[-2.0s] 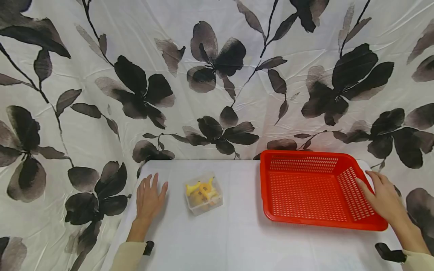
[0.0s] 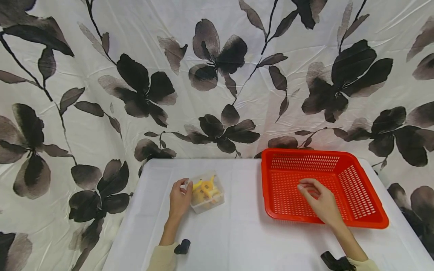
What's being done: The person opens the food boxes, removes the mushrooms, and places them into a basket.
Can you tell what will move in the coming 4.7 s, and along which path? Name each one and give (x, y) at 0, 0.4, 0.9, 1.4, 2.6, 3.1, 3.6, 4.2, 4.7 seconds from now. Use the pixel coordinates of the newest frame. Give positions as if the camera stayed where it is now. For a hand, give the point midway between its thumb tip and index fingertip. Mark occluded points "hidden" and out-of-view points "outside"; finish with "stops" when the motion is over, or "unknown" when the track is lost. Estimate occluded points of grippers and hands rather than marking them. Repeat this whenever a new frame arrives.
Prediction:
clear plastic food box with hinged lid: (205, 193) (207, 194) (211, 196) stops
left hand: (184, 180) (186, 181) (189, 183) (195, 186) (199, 198) (199, 198) (199, 199) (191, 190) (190, 187)
right hand: (291, 185) (275, 187) (251, 190) (230, 198) (209, 206) (210, 206) (208, 203) (221, 187) (218, 169)

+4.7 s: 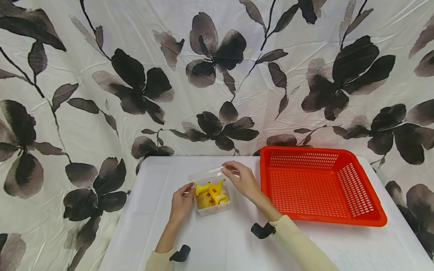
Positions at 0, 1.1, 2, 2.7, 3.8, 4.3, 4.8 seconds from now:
yellow chanterelle mushroom: (202, 188) (202, 188) (202, 188) (203, 187) (240, 167) (260, 160) (275, 161)
right hand: (216, 167) (216, 163) (202, 179) (199, 187) (235, 169) (255, 162) (270, 163)

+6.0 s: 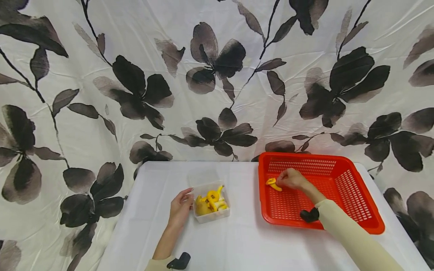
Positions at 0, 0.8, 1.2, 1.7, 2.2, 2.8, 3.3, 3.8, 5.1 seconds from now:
yellow chanterelle mushroom: (213, 204) (213, 204) (213, 204) (213, 204) (213, 204) (213, 200) (226, 190) (242, 180) (279, 172)
right hand: (271, 182) (248, 172) (230, 179) (214, 193) (208, 202) (206, 198) (219, 187) (236, 176) (273, 169)

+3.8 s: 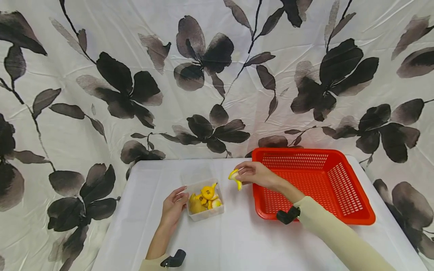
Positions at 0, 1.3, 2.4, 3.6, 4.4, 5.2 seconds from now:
yellow chanterelle mushroom: (235, 178) (272, 168) (275, 172) hidden (286, 173) (286, 173)
right hand: (229, 174) (267, 165) (272, 169) (244, 164) (213, 178) (201, 190)

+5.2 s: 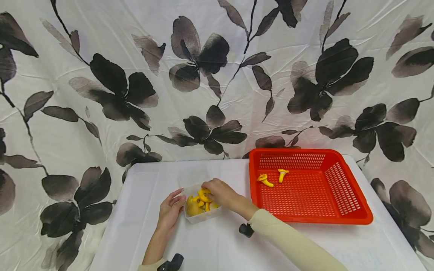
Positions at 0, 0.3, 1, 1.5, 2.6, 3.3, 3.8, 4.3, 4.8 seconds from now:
yellow chanterelle mushroom: (204, 194) (203, 195) (214, 187) (234, 178) (267, 192) (267, 198) stops
right hand: (198, 192) (197, 193) (209, 186) (229, 178) (262, 190) (258, 188) (242, 179) (223, 179) (207, 186)

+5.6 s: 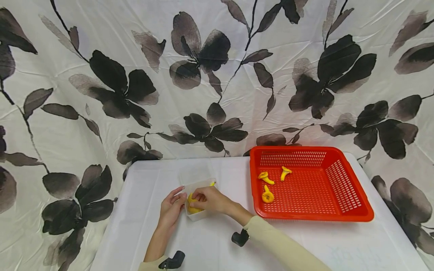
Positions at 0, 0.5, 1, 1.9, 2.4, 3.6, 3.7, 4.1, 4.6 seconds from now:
tan round-capped mushroom: (194, 206) (197, 203) (208, 193) (244, 179) (265, 176) (280, 194) (280, 195) stops
right hand: (187, 202) (191, 197) (204, 189) (240, 177) (261, 174) (275, 196) (274, 196) (271, 187) (255, 180)

